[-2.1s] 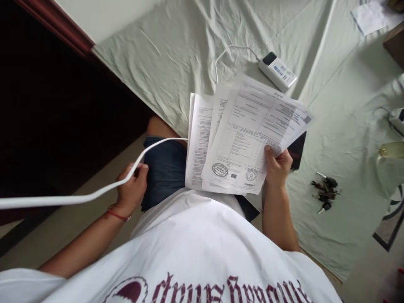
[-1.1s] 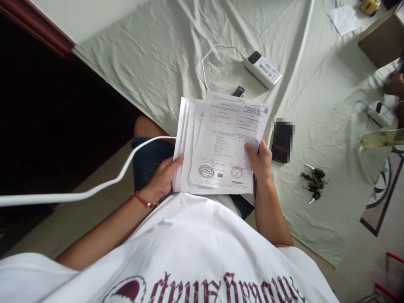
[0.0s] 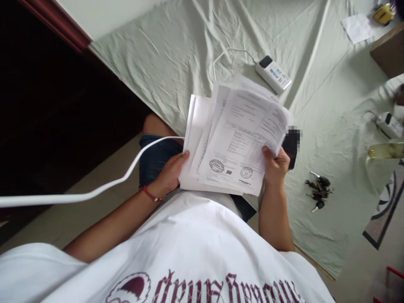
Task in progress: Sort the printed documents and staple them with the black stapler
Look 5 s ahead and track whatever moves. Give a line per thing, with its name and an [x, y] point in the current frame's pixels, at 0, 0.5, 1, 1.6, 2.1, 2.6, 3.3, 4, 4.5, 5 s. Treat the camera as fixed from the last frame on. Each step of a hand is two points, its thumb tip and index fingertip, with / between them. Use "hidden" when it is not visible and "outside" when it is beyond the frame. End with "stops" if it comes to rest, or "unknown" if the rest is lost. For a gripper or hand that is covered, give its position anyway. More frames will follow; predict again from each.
stamped printed documents: [245, 139] [328, 187] [298, 119] [240, 142] [244, 140] [244, 144] [298, 146] [281, 152] [281, 157] [253, 151]
stack of printed text pages: [194, 141] [220, 145] [220, 145] [220, 145] [195, 142] [197, 145] [215, 141] [210, 141] [207, 144] [200, 139]
left hand: [193, 152]/[197, 156] [180, 170]/[182, 169] [170, 153]/[174, 145] [165, 151]/[171, 144] [180, 158]/[188, 164] [193, 151]/[196, 156] [191, 162]/[193, 160] [187, 161]/[192, 158] [181, 159]/[188, 162] [187, 159]/[195, 161]
right hand: [264, 148]/[264, 146] [303, 151]/[300, 149] [274, 147]/[274, 144] [256, 146]/[259, 144] [258, 145]/[262, 140] [261, 147]/[263, 145] [303, 162]/[310, 158] [291, 162]/[298, 157] [293, 162]/[300, 157] [269, 156]/[274, 151]

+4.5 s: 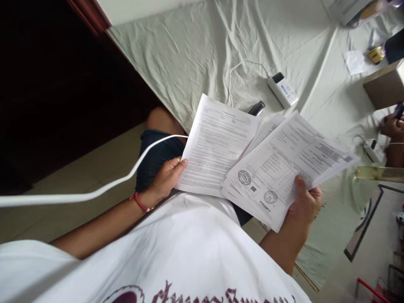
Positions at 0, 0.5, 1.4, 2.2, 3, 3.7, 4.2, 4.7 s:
stamped printed documents: [285, 168] [260, 160] [263, 151] [239, 149] [254, 154] [275, 155] [281, 157] [295, 158]
stack of printed text pages: [215, 147] [209, 141] [210, 138] [200, 137] [208, 143] [217, 148] [221, 149] [224, 150]
left hand: [192, 159]/[195, 163] [199, 160]/[202, 163] [199, 158]/[205, 163] [196, 155]/[206, 161] [199, 158]/[203, 164] [203, 162]/[208, 166] stops
right hand: [298, 175]/[303, 171] [276, 166]/[280, 162] [276, 163]/[280, 156] [258, 156]/[259, 156] [274, 163]/[273, 167] [290, 168]/[289, 170] [296, 172]/[295, 173] [309, 177]/[307, 180]

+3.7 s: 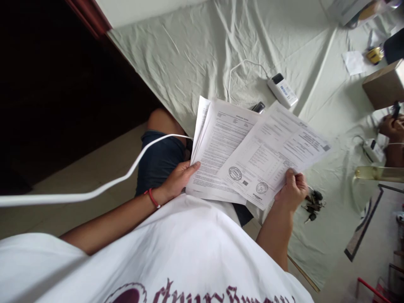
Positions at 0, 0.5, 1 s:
stamped printed documents: [275, 156] [281, 158] [294, 159]
right hand: [289, 169]/[289, 171] [295, 172]/[295, 174] [308, 177]/[306, 180]

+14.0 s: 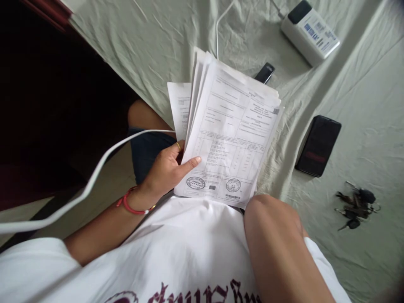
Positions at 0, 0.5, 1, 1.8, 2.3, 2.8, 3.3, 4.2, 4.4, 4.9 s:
stamped printed documents: [229, 135] [218, 138] [196, 138] [210, 156] [275, 104] [244, 205] [289, 204] [228, 169] [225, 175] [221, 183]
left hand: [204, 157]/[203, 148] [202, 167]/[203, 160] [180, 167]/[176, 155] [193, 179]/[203, 164] [184, 182]/[203, 161] [188, 163]/[200, 149] [186, 177]/[184, 163] [203, 181]/[219, 167] [208, 186]/[223, 173] [209, 182]/[224, 172]

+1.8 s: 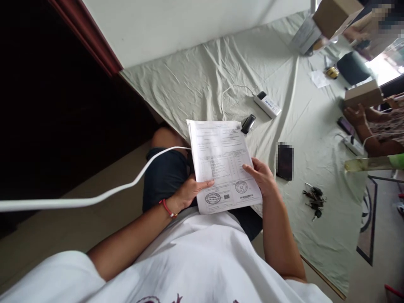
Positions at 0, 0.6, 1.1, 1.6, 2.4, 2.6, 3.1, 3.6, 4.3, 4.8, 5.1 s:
stamped printed documents: [224, 166] [272, 130] [264, 183] [286, 173] [239, 173] [239, 176] [237, 183] [232, 177] [232, 170] [239, 163] [233, 164]
left hand: [216, 182]/[216, 174] [232, 168]/[235, 160] [235, 157]/[235, 153] [231, 168]/[226, 161] [229, 178]/[232, 173] [231, 183]/[234, 178] [232, 179]/[235, 177] [224, 156]/[227, 159] [217, 158]/[225, 155] [223, 170]/[229, 158] [214, 146]/[223, 140]
right hand: [243, 165]/[241, 160] [269, 175]/[269, 166] [265, 172]/[262, 163] [257, 169]/[259, 162] [266, 162]/[268, 154] [269, 137]/[271, 124] [237, 136]/[236, 142] [231, 133]/[225, 127] [258, 160]/[254, 156] [258, 169]/[252, 160] [250, 166]/[248, 159]

